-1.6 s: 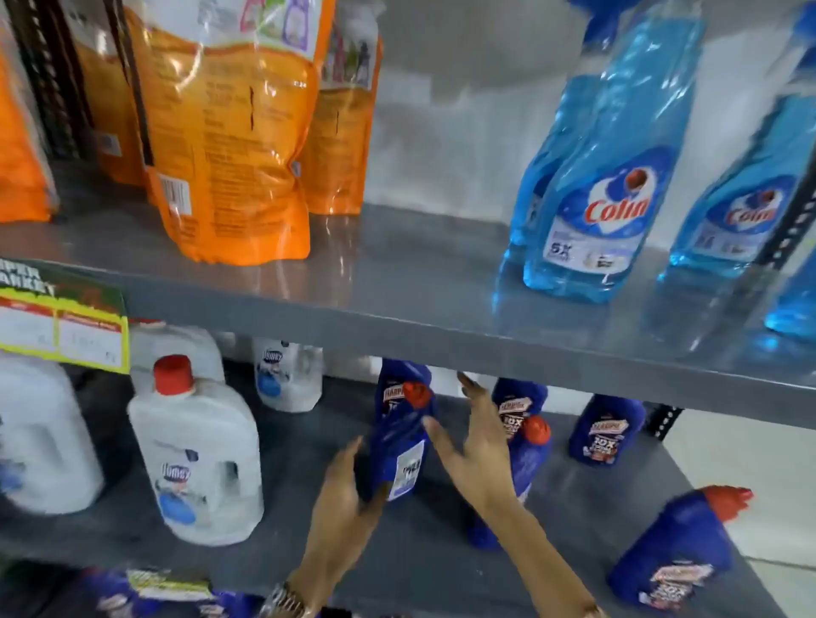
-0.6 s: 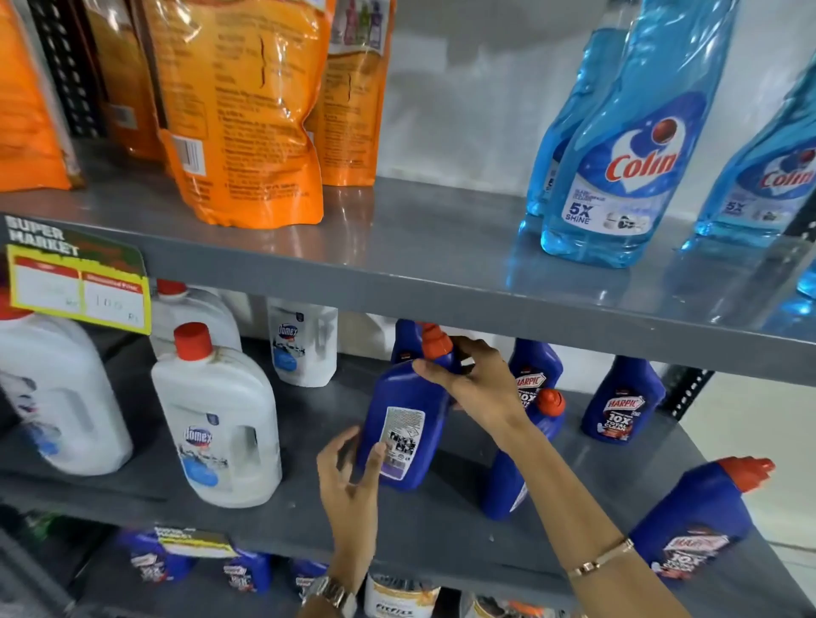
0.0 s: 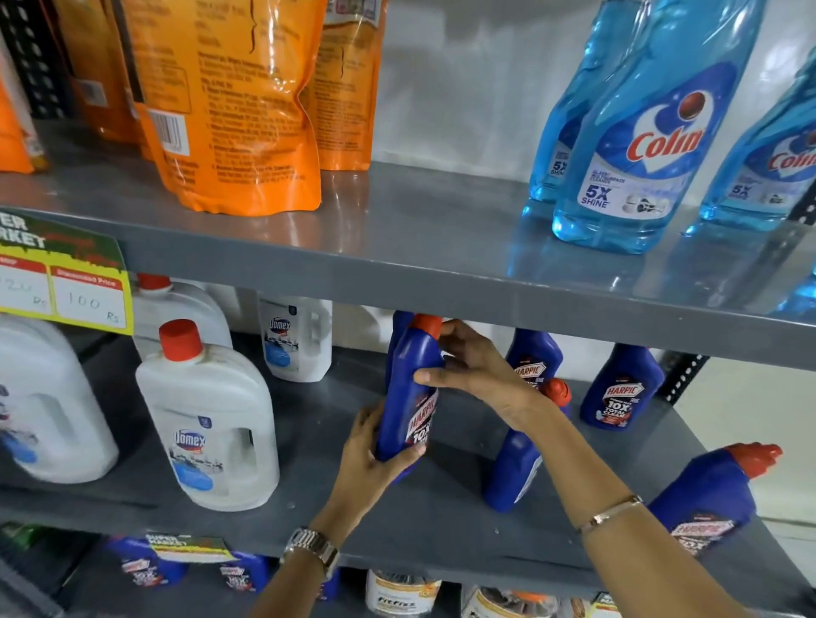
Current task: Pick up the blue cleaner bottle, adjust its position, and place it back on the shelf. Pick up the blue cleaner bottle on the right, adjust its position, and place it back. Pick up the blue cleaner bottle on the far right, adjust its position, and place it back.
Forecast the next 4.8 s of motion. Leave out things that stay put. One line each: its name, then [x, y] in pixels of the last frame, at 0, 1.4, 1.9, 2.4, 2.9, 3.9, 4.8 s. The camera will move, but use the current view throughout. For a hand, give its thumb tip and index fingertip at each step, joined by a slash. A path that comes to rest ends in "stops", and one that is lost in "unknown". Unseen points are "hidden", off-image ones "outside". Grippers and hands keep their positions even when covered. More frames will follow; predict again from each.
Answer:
blue Harpic bottle with red cap: [411, 398] [410, 420] stops
blue Harpic bottle with red cap: [520, 455] [520, 455] [558, 447] [585, 435] [599, 418] [547, 440] [548, 443]
left hand: [426, 451]/[405, 405] [460, 494]/[446, 464] [533, 485]/[515, 468] [544, 468]/[519, 434] [592, 472]/[541, 404] [533, 477]/[527, 442] [668, 514]/[652, 476]
right hand: [416, 379]/[419, 342] [545, 402]/[572, 373] [550, 422]/[561, 397] [578, 403]/[588, 375] [586, 420]/[580, 386] [533, 426]/[565, 413] [724, 448]/[717, 438]

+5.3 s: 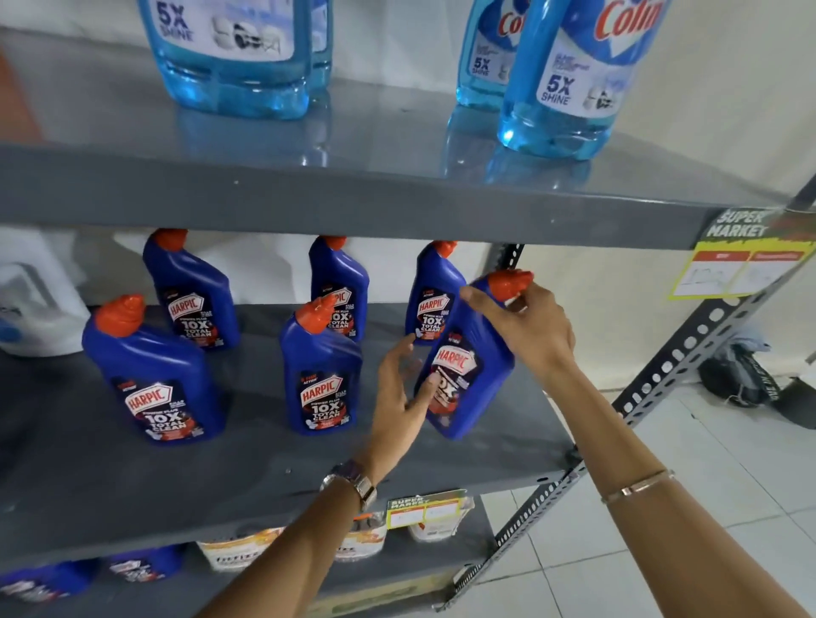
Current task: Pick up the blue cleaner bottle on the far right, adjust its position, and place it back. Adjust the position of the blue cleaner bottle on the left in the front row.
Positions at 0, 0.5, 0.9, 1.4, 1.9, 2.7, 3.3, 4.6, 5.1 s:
blue Harpic bottle with red cap: [152, 376] [152, 376] [152, 376] [152, 376] [152, 376] [152, 376] [163, 376] [140, 428] [140, 425]
blue Harpic bottle with red cap: [471, 357] [469, 345] [458, 353] [460, 346] [458, 344] [447, 356] stops
left hand: [438, 375]/[420, 339] [488, 402]/[448, 336] [472, 408]/[448, 357] [467, 379]/[425, 349] [471, 396]/[446, 352] [410, 431]/[405, 398] [109, 358]/[129, 353] [88, 410]/[121, 415] [277, 415]/[265, 389]
right hand: [465, 286]/[492, 297] [472, 302]/[477, 288] [449, 299]/[476, 289] [482, 272]/[498, 281] [451, 331]/[450, 301] [451, 344]/[467, 323] [182, 339]/[199, 325] [151, 404]/[152, 401] [333, 386]/[360, 355]

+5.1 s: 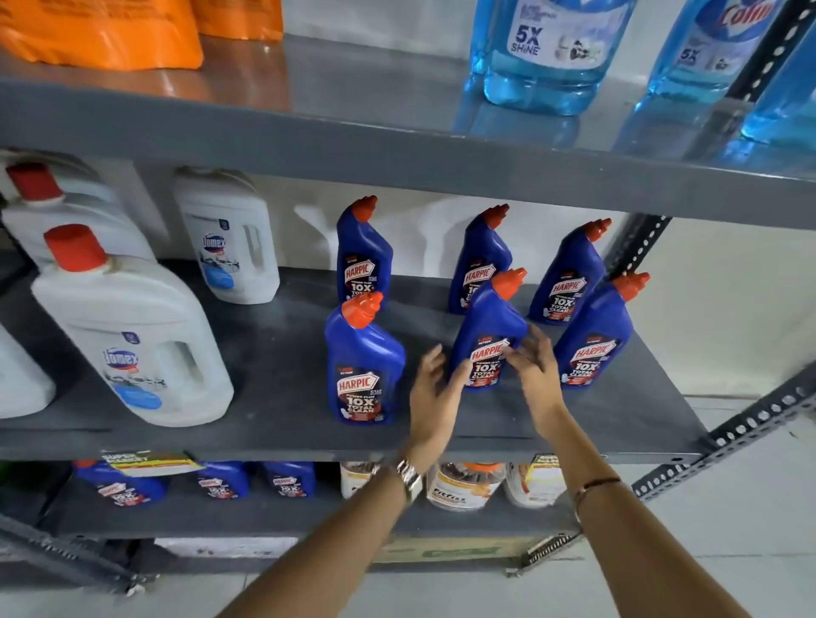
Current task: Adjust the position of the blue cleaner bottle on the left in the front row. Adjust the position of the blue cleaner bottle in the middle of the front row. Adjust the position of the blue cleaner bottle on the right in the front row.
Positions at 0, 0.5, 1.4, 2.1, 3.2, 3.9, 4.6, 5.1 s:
blue Harpic bottle with red cap: [487, 334] [488, 344] [493, 365] [493, 365] [493, 365] [493, 365] [515, 371] [530, 367]
blue Harpic bottle with red cap: [595, 334] [595, 334] [595, 334] [596, 348] [605, 372] [630, 378] stops
left hand: [470, 367]/[450, 345] [478, 343]/[470, 338] [581, 431]/[570, 411] [591, 346]/[580, 344] [605, 378]/[581, 373] [537, 405]/[524, 398] [493, 370]/[481, 364] [412, 388]/[394, 380]
right hand: [502, 349]/[519, 326] [497, 359]/[509, 337] [599, 383]/[615, 370] [611, 367]/[612, 353] [606, 413]/[619, 381] [582, 445]/[578, 428] [524, 387]/[536, 356] [486, 415]/[487, 391]

